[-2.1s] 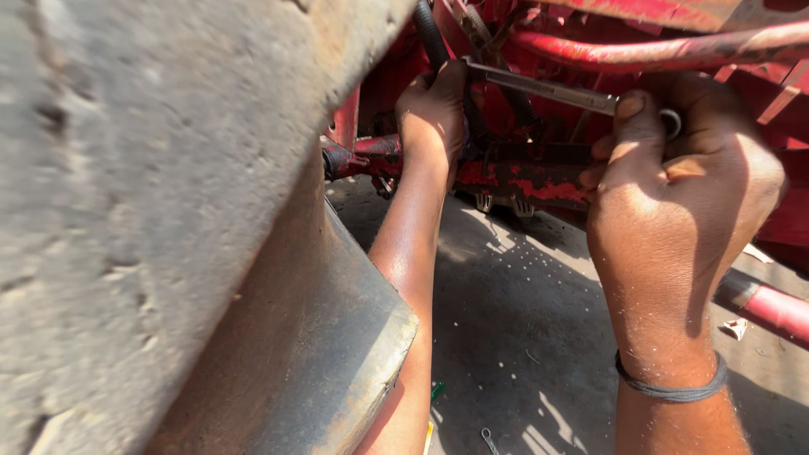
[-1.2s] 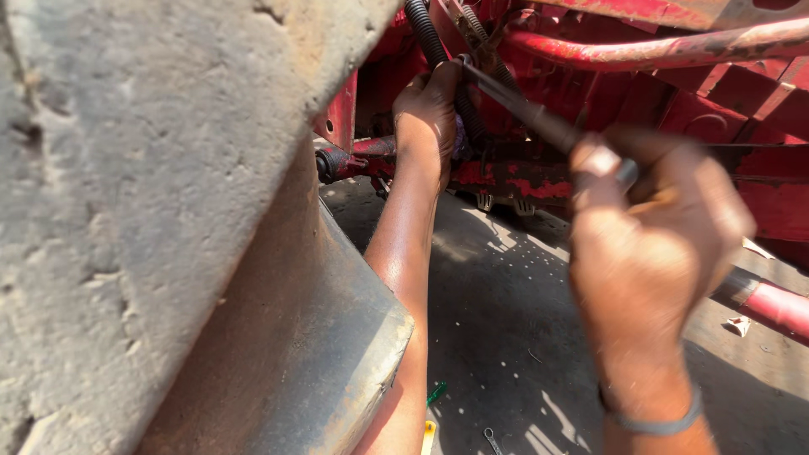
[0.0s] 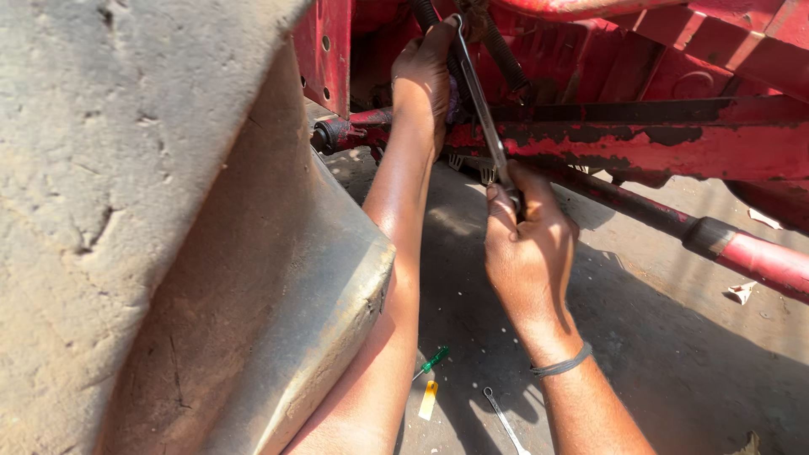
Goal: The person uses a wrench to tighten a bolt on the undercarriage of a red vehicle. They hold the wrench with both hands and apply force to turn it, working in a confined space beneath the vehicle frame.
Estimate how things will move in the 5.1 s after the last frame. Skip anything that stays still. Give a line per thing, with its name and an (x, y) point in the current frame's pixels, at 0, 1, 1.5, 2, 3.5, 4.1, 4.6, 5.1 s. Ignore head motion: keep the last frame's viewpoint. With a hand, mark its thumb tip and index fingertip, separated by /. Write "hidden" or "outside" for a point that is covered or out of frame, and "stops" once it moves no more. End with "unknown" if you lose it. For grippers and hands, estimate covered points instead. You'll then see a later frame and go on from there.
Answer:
long steel ring wrench: (483, 111) (542, 58) (478, 99) (535, 35) (477, 104) (479, 104) (474, 100) (472, 102)
purple cloth rag: (451, 101) (452, 97) (446, 99) (449, 99) (449, 97) (442, 106) (431, 139) (454, 152)
left hand: (451, 15)/(455, 38) (443, 28)/(452, 37) (438, 20)/(445, 43) (439, 24)/(449, 35) (441, 20)/(445, 43) (445, 20)/(453, 36) (444, 48)/(446, 77) (441, 136)/(434, 156)
right hand: (500, 191)/(508, 167) (616, 97)/(613, 80) (507, 183)/(509, 172) (597, 38)/(590, 45) (501, 164)/(507, 167) (502, 167)/(509, 170) (497, 166)/(509, 169) (493, 170)/(497, 161)

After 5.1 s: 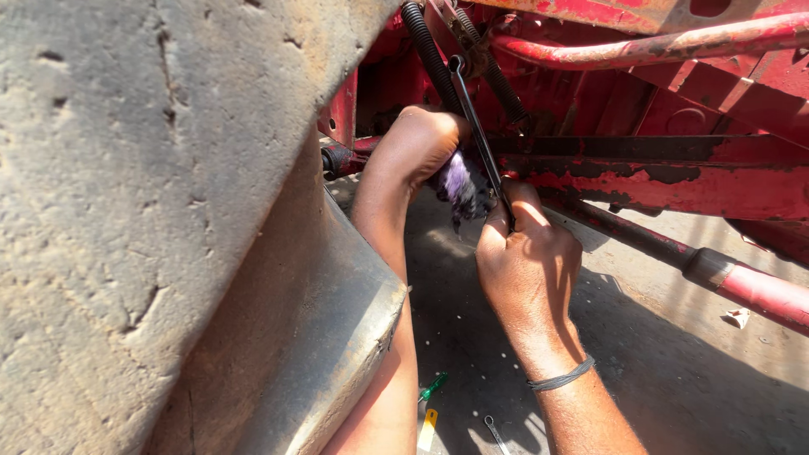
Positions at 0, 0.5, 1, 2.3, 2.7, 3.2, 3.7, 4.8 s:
long steel ring wrench: (480, 139) (483, 140) (511, 109) (531, 98) (486, 144) (535, 100) (485, 142) (483, 143)
left hand: (448, 169)/(440, 187) (451, 62)/(458, 69) (446, 61)/(457, 74) (447, 63)/(455, 74) (450, 66)/(452, 85) (446, 65)/(456, 77) (450, 65)/(453, 84) (448, 67)/(451, 86)
right hand: (500, 206)/(505, 197) (501, 202)/(504, 178) (556, 131)/(561, 118) (598, 148)/(602, 127) (513, 215)/(520, 204) (601, 136)/(611, 121) (512, 213)/(516, 206) (507, 219)/(520, 202)

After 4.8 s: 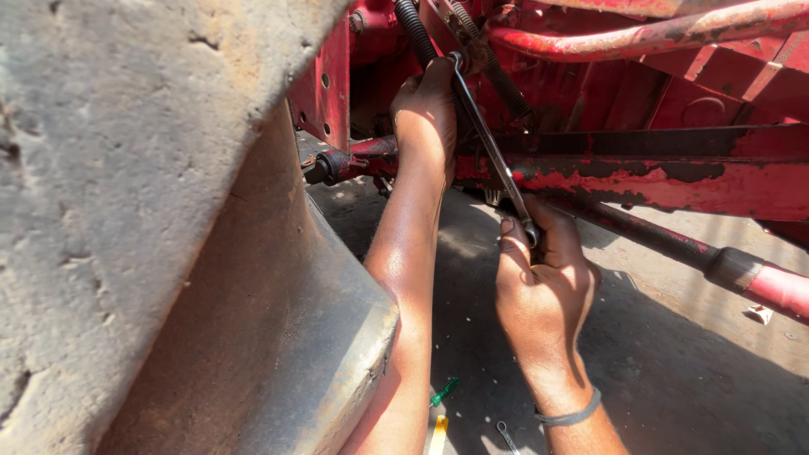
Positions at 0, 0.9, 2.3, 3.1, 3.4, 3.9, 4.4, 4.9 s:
long steel ring wrench: (488, 142) (488, 143) (495, 144) (483, 148) (484, 146) (521, 99) (482, 151) (493, 143)
right hand: (516, 223)/(530, 203) (519, 216)/(525, 204) (537, 210)/(538, 187) (510, 223)/(515, 214) (509, 219)/(520, 201) (593, 141)/(594, 110) (510, 220)/(516, 202) (533, 217)/(533, 195)

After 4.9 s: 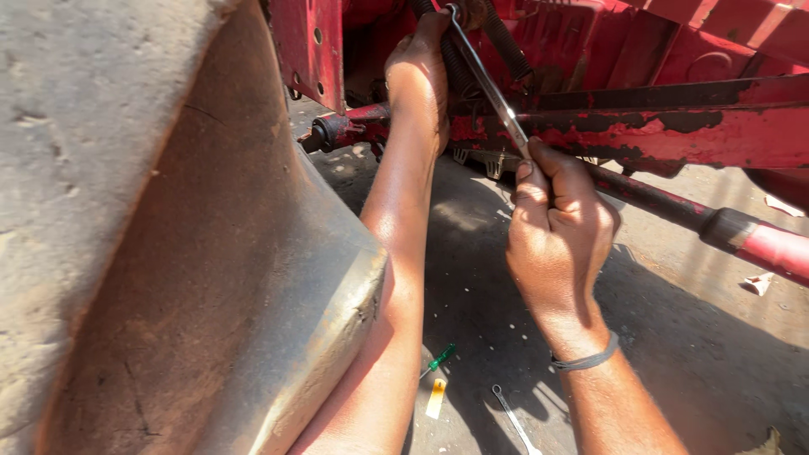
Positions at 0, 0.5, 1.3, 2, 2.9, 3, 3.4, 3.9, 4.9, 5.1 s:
long steel ring wrench: (493, 94) (526, 58) (488, 105) (478, 100) (497, 94) (514, 77) (547, 27) outside (502, 122) (493, 128)
left hand: (440, 10)/(446, 40) (440, 19)/(451, 34) (436, 5)/(448, 24) (438, 12)/(455, 39) outside/(468, 26) outside/(473, 29) outside/(477, 2) outside/(484, 24) outside/(488, 28) unknown
right hand: (531, 170)/(532, 148) (590, 104)/(586, 102) (517, 169)/(521, 168) (492, 189)/(500, 174) (537, 151)/(526, 107) (561, 137)/(544, 113) (630, 73)/(627, 65) outside (512, 192)/(516, 208) (506, 200)/(510, 209)

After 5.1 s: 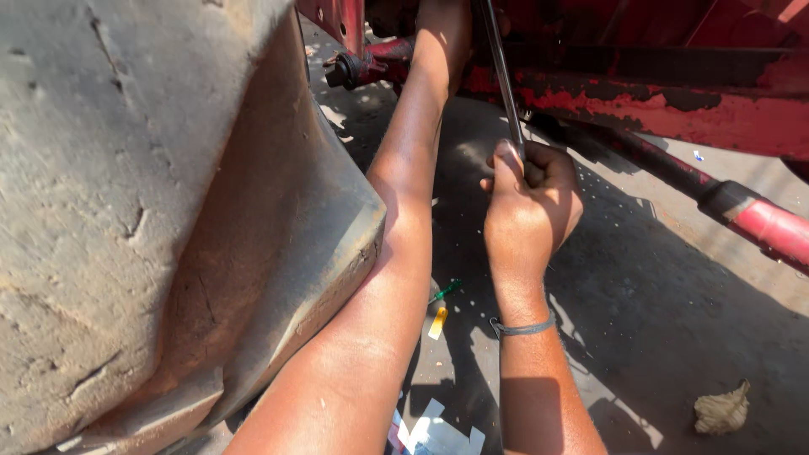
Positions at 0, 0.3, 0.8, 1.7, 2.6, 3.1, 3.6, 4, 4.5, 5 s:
long steel ring wrench: (501, 73) (511, 50) (509, 39) outside outside (505, 32) outside (508, 34) (508, 28) (518, 25)
right hand: (506, 146)/(510, 154) (528, 137)/(527, 136) (524, 139)/(529, 141) (597, 70)/(593, 68) (617, 29)/(611, 33) (519, 137)/(521, 139) (612, 49)/(616, 43) (525, 128)/(535, 125) (528, 107)/(544, 88) (546, 110)/(555, 99)

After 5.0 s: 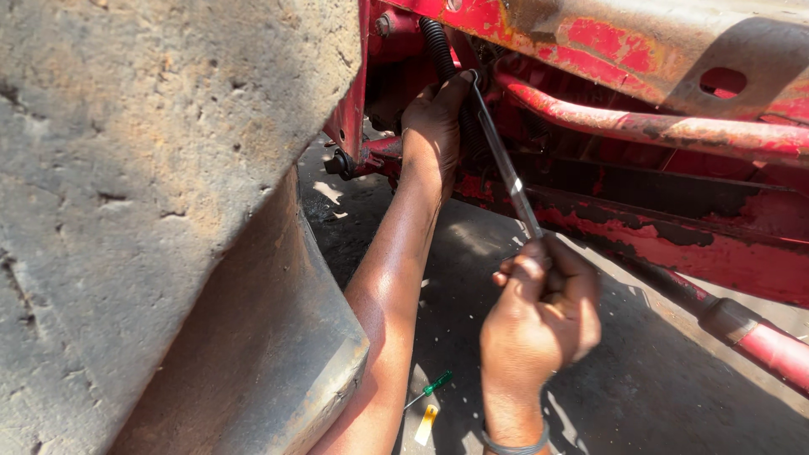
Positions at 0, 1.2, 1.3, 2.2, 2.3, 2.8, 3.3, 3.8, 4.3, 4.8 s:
long steel ring wrench: (503, 162) (517, 171) (528, 161) (515, 163) (534, 149) (497, 172) (537, 138) (531, 141) (480, 171) (539, 145)
right hand: (536, 243)/(545, 232) (565, 236)/(568, 213) (576, 224)/(584, 200) (555, 241)/(559, 212) (586, 216)/(591, 187) (513, 256)/(522, 234) (590, 193)/(603, 172) (595, 203)/(593, 180) (482, 260)/(500, 229) (593, 203)/(616, 175)

